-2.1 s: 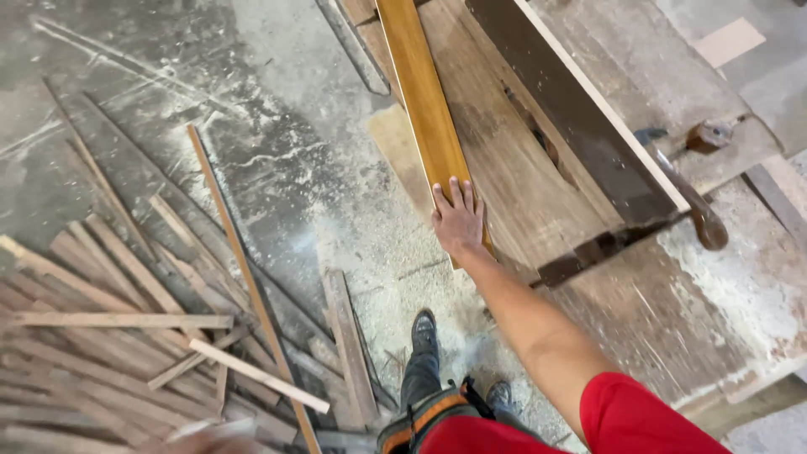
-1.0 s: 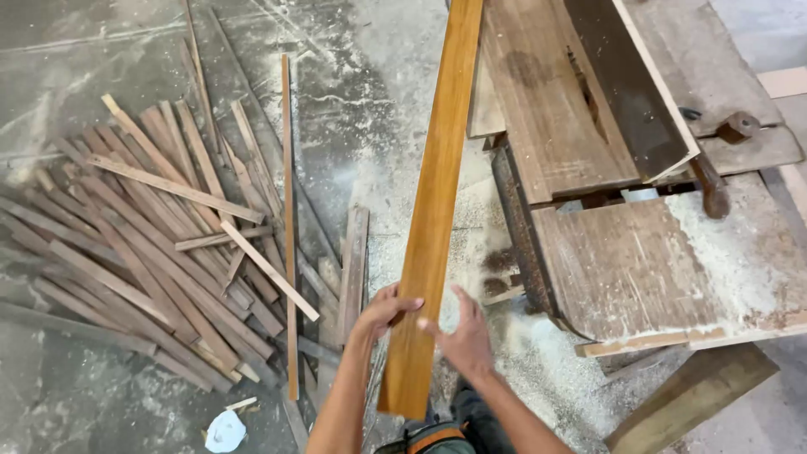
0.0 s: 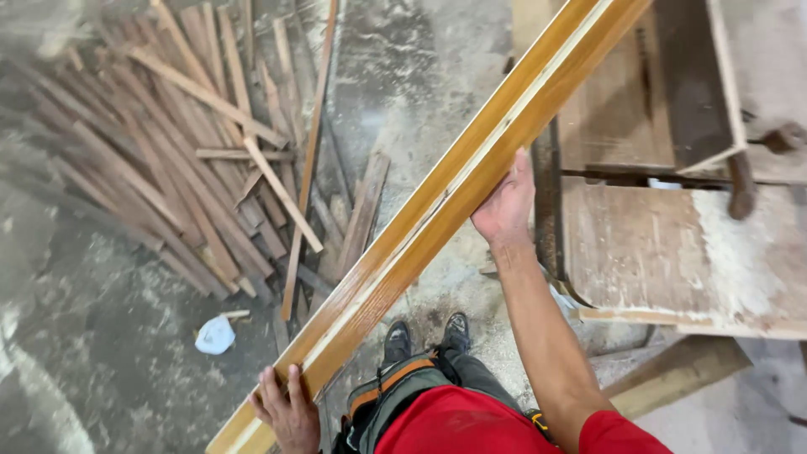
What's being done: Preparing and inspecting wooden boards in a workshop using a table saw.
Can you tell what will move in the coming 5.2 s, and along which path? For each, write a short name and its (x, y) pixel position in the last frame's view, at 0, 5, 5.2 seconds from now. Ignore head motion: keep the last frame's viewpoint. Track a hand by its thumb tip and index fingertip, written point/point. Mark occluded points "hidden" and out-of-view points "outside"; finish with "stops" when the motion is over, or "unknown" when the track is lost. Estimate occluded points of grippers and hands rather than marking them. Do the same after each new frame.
long golden-brown varnished wooden board: (451, 202) (663, 308) (682, 287)
left hand: (298, 384)/(293, 365) (675, 182)/(671, 158) (680, 184)/(675, 162)

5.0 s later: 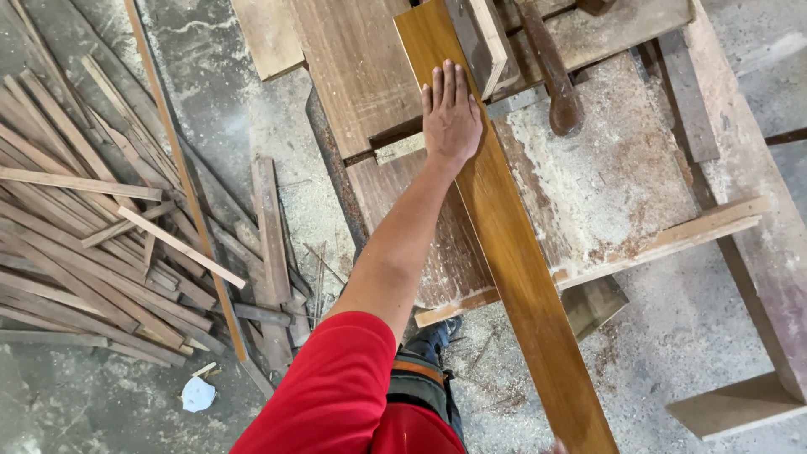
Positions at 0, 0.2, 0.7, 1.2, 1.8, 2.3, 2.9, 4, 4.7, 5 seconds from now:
long golden-brown varnished wooden board: (514, 259) (506, 237) (496, 209) (489, 192) (485, 181) (482, 175) (479, 168) (472, 159) (467, 145) (465, 139)
left hand: (468, 96)/(454, 65) (473, 97)/(460, 68) (469, 87)/(456, 57) (467, 80)/(453, 49) (464, 75)/(451, 45) (463, 70)/(449, 41) (460, 66)/(445, 37) (455, 57)/(441, 28) (451, 49)/(437, 19) (449, 44)/(435, 15)

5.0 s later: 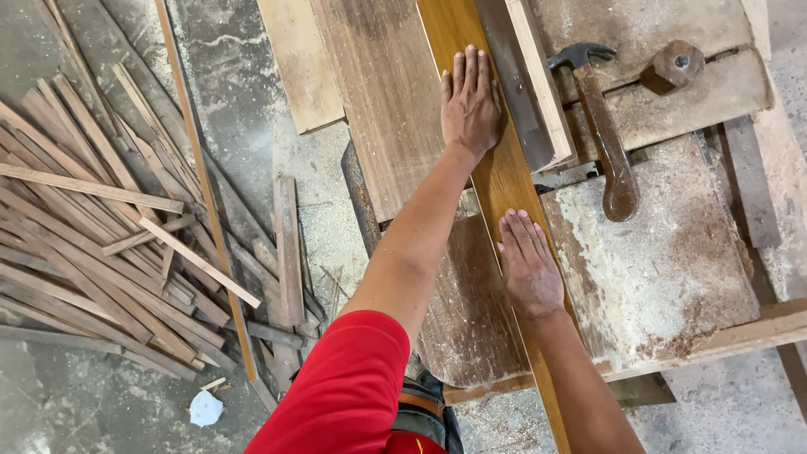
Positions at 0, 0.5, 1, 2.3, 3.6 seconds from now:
long golden-brown varnished wooden board: (506, 192) (504, 184) (500, 177) (497, 157) (492, 129)
left hand: (494, 85)/(480, 51) (493, 78)/(479, 44) (489, 73)/(476, 37) (484, 49)/(471, 17) (479, 20)/outside
right hand: (504, 248)/(507, 220) (509, 244)/(504, 212) (506, 236)/(503, 206) (493, 208)/(495, 184) (492, 173)/(491, 149)

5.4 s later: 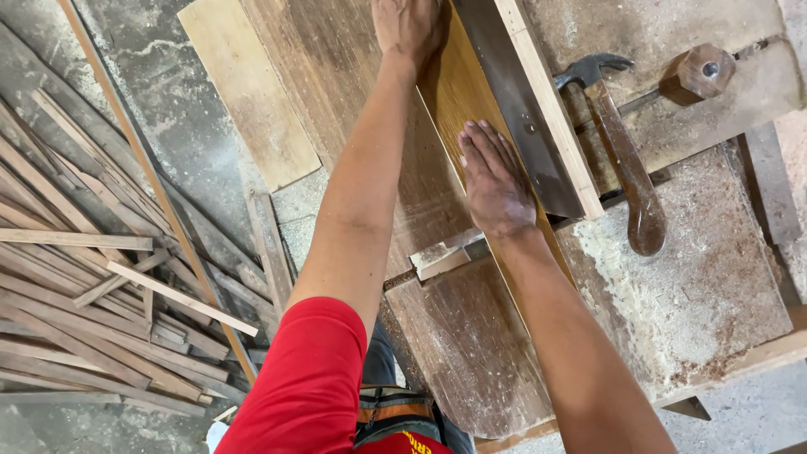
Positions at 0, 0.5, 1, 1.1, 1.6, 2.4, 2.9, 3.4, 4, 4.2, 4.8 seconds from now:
long golden-brown varnished wooden board: (467, 111) (461, 100) (455, 93) (459, 93) (457, 87) (469, 128) (466, 124) (461, 115) (454, 95) (453, 91) (449, 101)
right hand: (467, 162)/(462, 134) (462, 150)/(458, 123) (461, 142)/(457, 118) (462, 141)/(458, 117) (461, 129)/(458, 104) (451, 106)/(447, 80) (445, 93)/(441, 68) (436, 79)/(432, 54) (427, 57)/(423, 36) (425, 50)/(421, 27) (417, 33)/(415, 11)

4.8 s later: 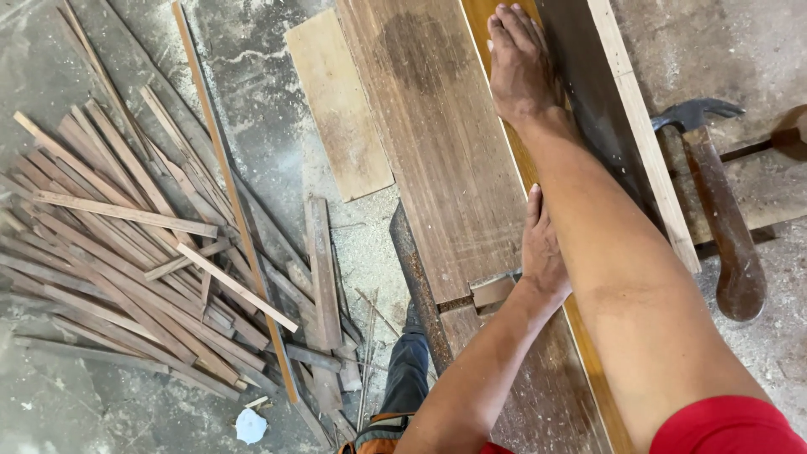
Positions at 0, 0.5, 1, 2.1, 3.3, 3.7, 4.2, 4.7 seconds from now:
long golden-brown varnished wooden board: (521, 113) (515, 116) (513, 114) (521, 76) (588, 261) (586, 252) (578, 233) (570, 211)
left hand: (604, 235)/(594, 190) (599, 221)/(592, 177) (596, 206)/(590, 166) (577, 189)/(571, 157) (570, 154)/(568, 108) (561, 132)/(556, 85) (550, 107)/(543, 63) (548, 81)/(538, 38)
right hand: (496, 39)/(496, 16) (489, 28)/(489, 4) (498, 12)/outside (511, 83)/(513, 63) (622, 447)/(638, 414) (615, 425)/(629, 393) (610, 405)/(618, 378) (602, 383)/(609, 357)

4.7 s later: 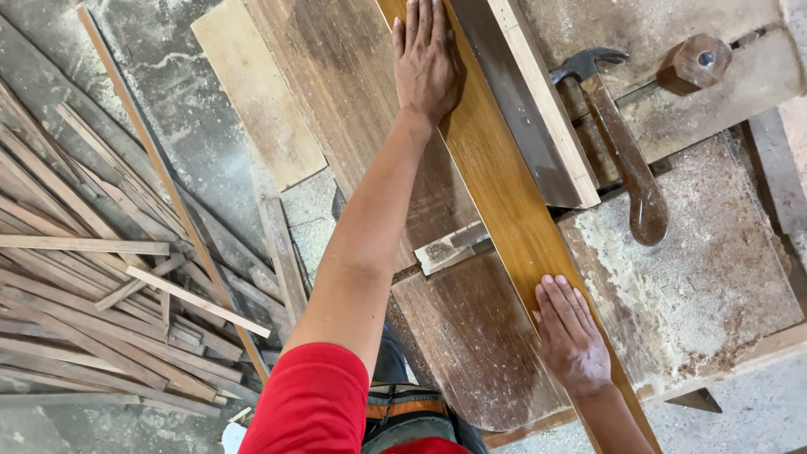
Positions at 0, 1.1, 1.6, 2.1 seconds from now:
long golden-brown varnished wooden board: (485, 154) (483, 129) (458, 98) (452, 82)
left hand: (447, 36)/outside (435, 14)/outside outside outside
right hand: (539, 311)/(542, 285) (530, 260)/(531, 235) (514, 238)/(517, 213) (507, 226)/(510, 201)

